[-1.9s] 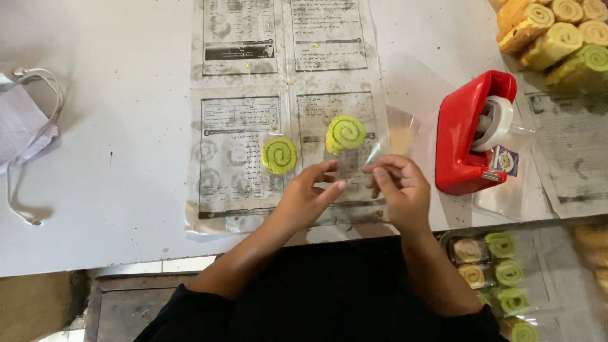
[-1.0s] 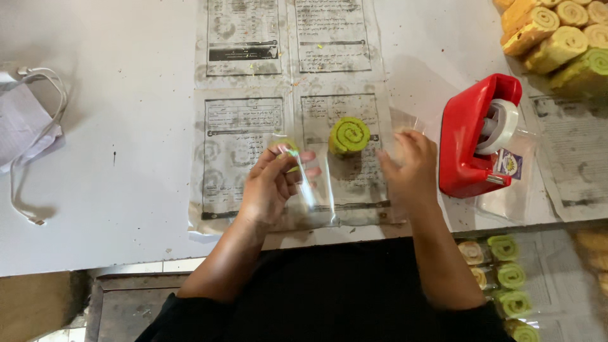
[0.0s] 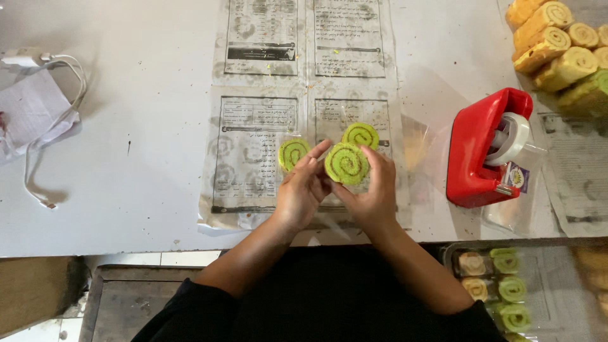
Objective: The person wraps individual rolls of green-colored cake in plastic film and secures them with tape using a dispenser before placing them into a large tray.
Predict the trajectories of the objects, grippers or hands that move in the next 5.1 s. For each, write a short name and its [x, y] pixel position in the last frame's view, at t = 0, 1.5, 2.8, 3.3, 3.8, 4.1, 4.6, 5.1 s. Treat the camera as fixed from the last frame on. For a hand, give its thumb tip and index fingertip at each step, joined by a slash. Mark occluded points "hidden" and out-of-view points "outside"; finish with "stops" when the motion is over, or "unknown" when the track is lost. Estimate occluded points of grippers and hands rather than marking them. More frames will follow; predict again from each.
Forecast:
green spiral cake slice: [347, 163] [354, 197] [362, 186] [389, 191] [410, 199] [409, 199] [402, 200] [396, 201]
clear plastic wrapper: [331, 181] [349, 200] [360, 183] [387, 190] [405, 200] [404, 200] [398, 200] [391, 200]
left hand: [311, 165]/[323, 148] [347, 186]/[354, 167] [354, 185]/[360, 163] [383, 196]/[386, 175] [398, 201]/[402, 181] [397, 201]/[400, 182] [392, 201]/[395, 180] [386, 202]/[390, 184]
right hand: [328, 182]/[365, 148] [362, 222]/[379, 177] [380, 182]/[388, 187] [416, 186]/[432, 188] [505, 180]/[502, 183] [498, 200]/[498, 207] [494, 209]/[487, 215] [402, 200]/[399, 195]

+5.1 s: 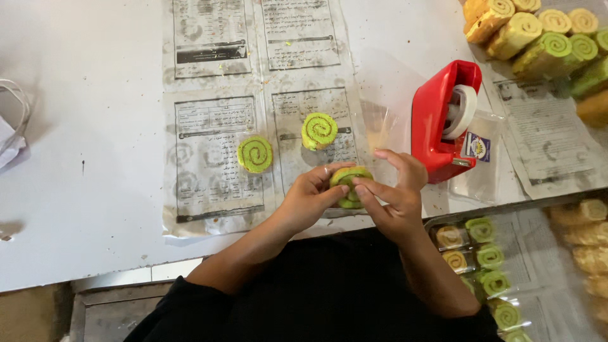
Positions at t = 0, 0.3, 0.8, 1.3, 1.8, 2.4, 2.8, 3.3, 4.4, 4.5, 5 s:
green spiral cake slice: [351, 186] [350, 186] [350, 185] [352, 187] [350, 187] [351, 188] [344, 201] [261, 172] [250, 149] stops
clear plastic wrapper: [351, 186] [350, 186] [350, 185] [352, 187] [350, 187] [351, 188] [343, 201] [262, 178] [250, 151] stops
clear plastic wrapper: hidden hidden hidden hidden hidden hidden hidden hidden [342, 176] [321, 176] [271, 175]
left hand: [348, 188]/[352, 169] [350, 190]/[352, 173] [352, 188]/[354, 170] [345, 176]/[353, 170] [355, 190]/[355, 168] [354, 189]/[356, 172] [345, 202]/[349, 184] [253, 168]/[235, 137] [324, 179]/[318, 162] [328, 176]/[323, 165] [277, 158]/[272, 156]
right hand: [358, 185]/[355, 180] [354, 184]/[356, 181] [358, 183]/[360, 178] [357, 182]/[363, 179] [354, 182]/[360, 176] [359, 183]/[401, 162] [361, 182]/[361, 183] [268, 172]/[275, 149] [360, 169]/[363, 164] [324, 179]/[326, 174] [310, 145]/[321, 112]

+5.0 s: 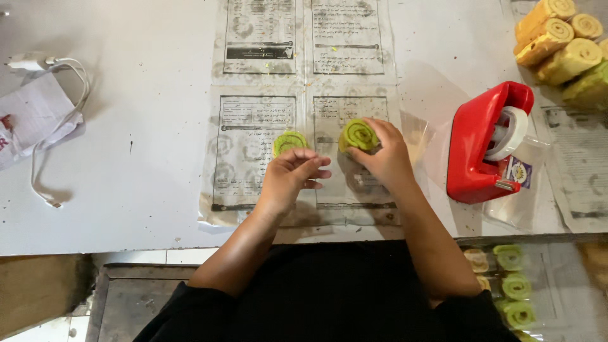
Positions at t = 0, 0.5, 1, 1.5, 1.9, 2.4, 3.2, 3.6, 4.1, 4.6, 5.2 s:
green spiral cake slice: [360, 135] [354, 182] [352, 187] [355, 195] [353, 186] [350, 183] [381, 181] [388, 186] [413, 197] stops
clear plastic wrapper: [312, 176] [340, 186] [352, 189] [355, 195] [356, 189] [356, 183] [380, 181] [391, 185] [416, 197] stops
left hand: [320, 160]/[315, 157] [320, 153]/[344, 156] [346, 182]/[353, 168] [333, 164]/[361, 172] [355, 184]/[355, 161] [355, 183]/[355, 158] [345, 178]/[348, 155] [378, 186]/[370, 188] [409, 194]/[391, 169] stops
right hand: [351, 151]/[366, 119] [347, 208]/[363, 155] [373, 166]/[393, 131] [385, 190]/[371, 188] [378, 204]/[383, 194] [386, 214]/[376, 209] [398, 180]/[407, 184] [403, 185]/[428, 174] [430, 199]/[454, 188] [511, 175]/[507, 179] [504, 199]/[503, 209]

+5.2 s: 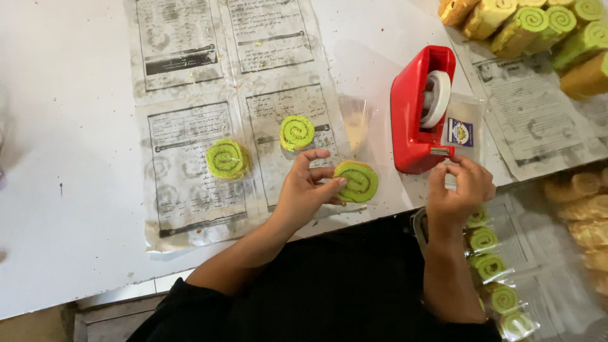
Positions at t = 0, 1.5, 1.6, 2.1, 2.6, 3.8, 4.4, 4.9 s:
green spiral cake slice: [355, 181] [344, 186] [344, 186] [344, 183] [341, 180] [337, 179] [335, 176] [330, 176]
clear plastic wrapper: [355, 181] [344, 186] [344, 186] [344, 183] [341, 180] [337, 179] [335, 176] [330, 176]
left hand: [344, 181]/[327, 155] [332, 188]/[318, 183] [331, 187]/[320, 183] [331, 180]/[324, 178] [329, 173]/[320, 173] [322, 172]/[317, 170] [320, 171]/[314, 171] [317, 172]/[311, 172]
right hand: [443, 164]/[443, 174] [349, 189]/[358, 164] [348, 189]/[359, 162] [351, 186]/[364, 159] [350, 184]/[364, 162] [352, 181]/[370, 156] [351, 179]/[364, 181] [343, 180]/[352, 178]

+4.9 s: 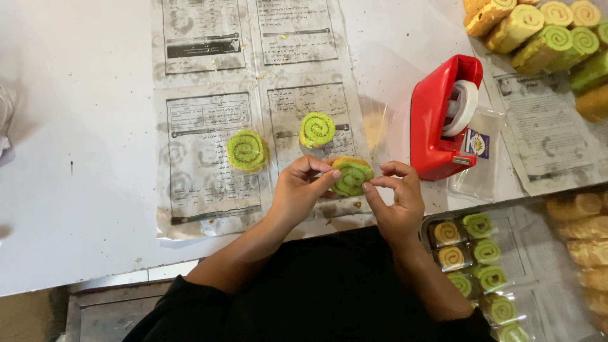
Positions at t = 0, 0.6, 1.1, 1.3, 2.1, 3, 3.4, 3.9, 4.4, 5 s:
green spiral cake slice: [247, 150] [247, 150] [247, 150] [247, 150] hidden hidden hidden [403, 202] [511, 334] hidden
green spiral cake slice: [351, 177] [349, 177] [339, 190] [296, 185] [233, 139] [230, 134] [239, 135] [421, 210] outside outside
wrapped green cake slices: hidden hidden hidden hidden hidden hidden hidden [432, 222] outside hidden
clear plastic wrapper: [247, 152] [247, 152] [247, 152] [247, 152] hidden hidden hidden [405, 203] [513, 335] hidden
clear plastic wrapper: [351, 177] [349, 177] [338, 189] [296, 185] [234, 141] [230, 136] [239, 136] [420, 209] outside outside
left hand: [339, 172]/[332, 172] [336, 170]/[332, 171] [330, 188]/[327, 180] [279, 168]/[266, 146] [219, 145]/[215, 138] [213, 124]/[219, 141] [233, 126]/[224, 127] [392, 219]/[393, 170] [520, 339]/[534, 315] [454, 338]/outside
right hand: [364, 182]/[374, 180] [364, 174]/[376, 158] [342, 187]/[340, 172] [302, 182]/[304, 161] [231, 162]/[243, 138] [269, 155]/[272, 141] [235, 130]/[237, 130] [456, 219]/[434, 204] outside outside

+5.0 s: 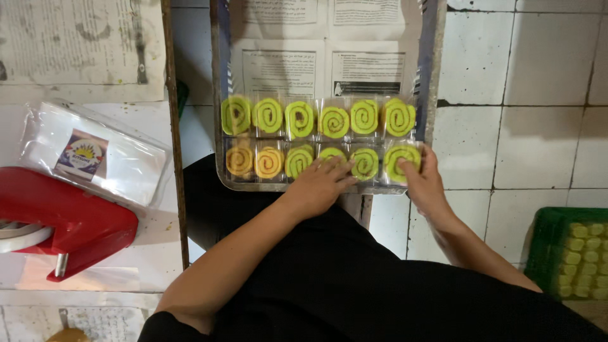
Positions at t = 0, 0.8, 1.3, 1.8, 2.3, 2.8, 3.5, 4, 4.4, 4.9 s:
green spiral cake slice: [402, 161] [389, 169] [345, 199] [345, 199] hidden hidden hidden hidden hidden hidden
clear plastic wrapper: [402, 161] [389, 169] [345, 199] [345, 199] hidden hidden hidden hidden hidden hidden
clear plastic wrapper: hidden hidden hidden hidden hidden [55, 270] outside outside outside outside
left hand: [338, 191]/[352, 181] [334, 189]/[339, 178] [321, 188]/[323, 179] [255, 172]/[254, 170] [123, 282]/[116, 280] outside outside outside outside outside
right hand: [396, 160]/[417, 147] [391, 167]/[395, 156] [357, 169]/[357, 163] [274, 159]/[274, 151] [131, 260]/[123, 261] [83, 282]/[79, 257] outside outside outside outside

